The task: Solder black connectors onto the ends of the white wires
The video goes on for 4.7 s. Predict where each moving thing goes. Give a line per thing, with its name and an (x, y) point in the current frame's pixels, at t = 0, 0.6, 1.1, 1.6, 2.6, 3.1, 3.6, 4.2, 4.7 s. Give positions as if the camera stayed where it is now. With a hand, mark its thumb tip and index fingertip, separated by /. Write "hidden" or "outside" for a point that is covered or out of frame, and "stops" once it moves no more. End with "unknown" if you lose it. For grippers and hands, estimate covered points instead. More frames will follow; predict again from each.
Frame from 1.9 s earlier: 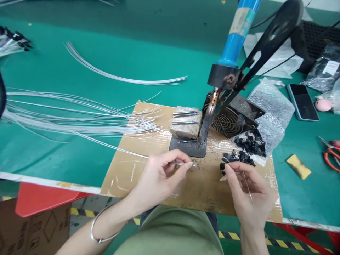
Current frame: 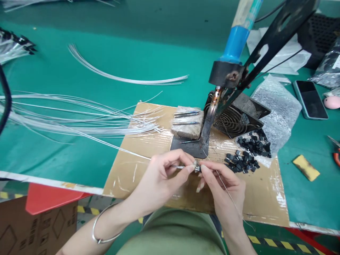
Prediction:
pair of white wires: (105, 144) (105, 142) (105, 140) (106, 139) (105, 135) stops
small black connector: (198, 169) (199, 163) (199, 160) (199, 155) (200, 147) stops
thin silver solder wire: (229, 195) (224, 188) (223, 187) (223, 186) (234, 187) stops
left hand: (196, 165)/(195, 175) (194, 161)/(192, 169) (194, 157)/(192, 164) (194, 153)/(191, 160) (194, 145)/(194, 150) stops
right hand: (202, 166)/(199, 165) (230, 172)/(223, 154) (223, 173)/(226, 158) (209, 167)/(210, 173) (210, 158)/(213, 169) stops

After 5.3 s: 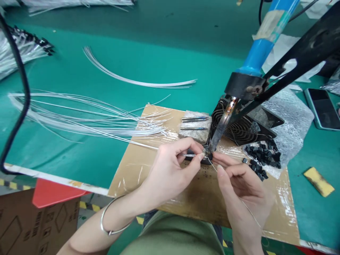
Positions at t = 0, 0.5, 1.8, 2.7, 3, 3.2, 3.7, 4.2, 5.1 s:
thin silver solder wire: (243, 202) (243, 202) (241, 201) (240, 200) (240, 200) (240, 201) (237, 201) (235, 200) (235, 201)
right hand: (217, 169)/(221, 181) (216, 168)/(220, 180) (217, 168)/(220, 181) (216, 169)/(219, 179) (216, 168)/(219, 180) (216, 168)/(219, 180) (217, 168)/(218, 181) (215, 167)/(216, 179) (214, 169)/(215, 178)

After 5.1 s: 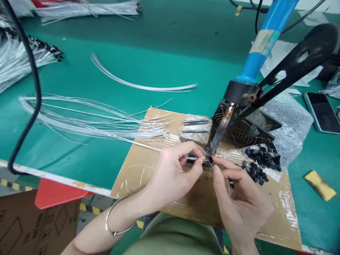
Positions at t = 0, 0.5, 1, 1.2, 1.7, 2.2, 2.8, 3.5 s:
pair of white wires: (119, 138) (119, 137) (117, 138) (117, 138) (119, 138) (118, 138) (117, 140) (99, 157)
small black connector: (210, 160) (210, 160) (210, 161) (210, 161) (210, 161) (210, 161) (208, 163) (207, 185)
thin silver solder wire: (234, 203) (232, 202) (232, 203) (232, 204) (232, 203) (233, 205) (235, 205) (227, 202)
left hand: (200, 158)/(204, 163) (202, 159)/(205, 164) (200, 159)/(205, 164) (201, 159)/(205, 164) (199, 160)/(204, 165) (199, 159)/(204, 166) (197, 163)/(202, 167) (131, 148)/(123, 165)
right hand: (215, 171)/(215, 179) (213, 173)/(215, 180) (213, 173)/(213, 179) (213, 172)/(215, 179) (213, 172)/(215, 178) (213, 172)/(215, 178) (217, 171)/(218, 176) (209, 185)/(210, 191)

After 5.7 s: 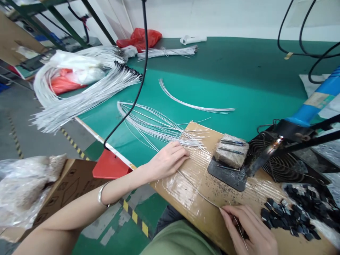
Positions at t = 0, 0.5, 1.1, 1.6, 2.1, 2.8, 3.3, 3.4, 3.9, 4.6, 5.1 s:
pair of white wires: (157, 151) (157, 151) (157, 151) (157, 151) (157, 151) (157, 151) (158, 150) (159, 149) (160, 148) (156, 158) (156, 158)
thin silver solder wire: (241, 232) (242, 233) (242, 233) (240, 230) (240, 234) (241, 241) (241, 239) (241, 239) (249, 245) outside outside
pair of white wires: hidden hidden (150, 139) (149, 141) (149, 142) (163, 141) (159, 135) (158, 138) (164, 142) (166, 145) (167, 146)
left hand: (188, 156)/(190, 159) (191, 152)/(191, 156) (194, 147)/(194, 150) (194, 149)/(194, 151) (188, 151)/(191, 153) (207, 179)/(203, 184) (200, 161)/(202, 163) (198, 160)/(200, 163) (213, 192)/(205, 199) (221, 188)/(218, 194) (223, 191)/(218, 196)
right hand: (227, 212)/(224, 212) (227, 212)/(224, 213) (227, 211)/(224, 214) (227, 211)/(224, 213) (226, 212)/(222, 215) (221, 211)/(221, 217) (222, 209)/(221, 216) (222, 209)/(221, 216) (227, 212)/(225, 213) (266, 201)/(269, 201) (274, 188)/(273, 186)

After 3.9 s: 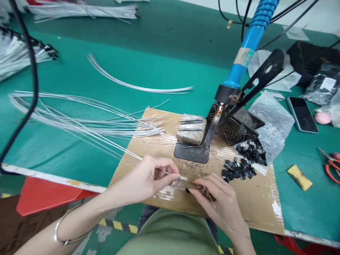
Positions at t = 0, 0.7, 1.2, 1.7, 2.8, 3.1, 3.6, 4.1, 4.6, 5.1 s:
pair of white wires: (104, 149) (103, 162) stops
thin silver solder wire: (214, 203) (246, 200) (246, 192) (252, 196) (223, 189) (222, 190) (222, 189) (218, 174) (222, 173) (222, 187)
pair of white wires: (104, 140) (107, 143) (108, 143) (107, 145) (113, 142) (116, 141) (118, 140) (118, 139) stops
small black connector: hidden (227, 150) (228, 150) (225, 164) (201, 168) (196, 169) (197, 168) (200, 164) (200, 160) (203, 157)
left hand: (179, 175)/(173, 184) (186, 168)/(185, 174) (188, 170)/(186, 176) (188, 167)/(185, 172) (188, 162)/(188, 168) (195, 166)/(192, 173) (195, 166)/(194, 171) (193, 162)/(192, 166) (194, 158)/(192, 163) (194, 156)/(192, 161)
right hand: (195, 186)/(194, 187) (224, 164)/(226, 163) (229, 152)/(229, 150) (227, 169)/(227, 166) (203, 166)/(201, 165) (201, 167)/(198, 165) (201, 165)/(198, 164) (220, 169)/(217, 160) (226, 172)/(220, 179) (209, 171)/(210, 173)

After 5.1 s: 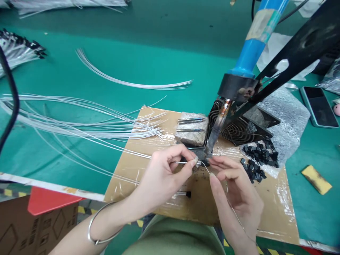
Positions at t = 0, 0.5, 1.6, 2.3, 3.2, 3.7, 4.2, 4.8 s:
left hand: (195, 161)/(193, 166) (195, 159)/(195, 164) (197, 156)/(198, 160) (196, 156)/(198, 160) (196, 158)/(198, 162) stops

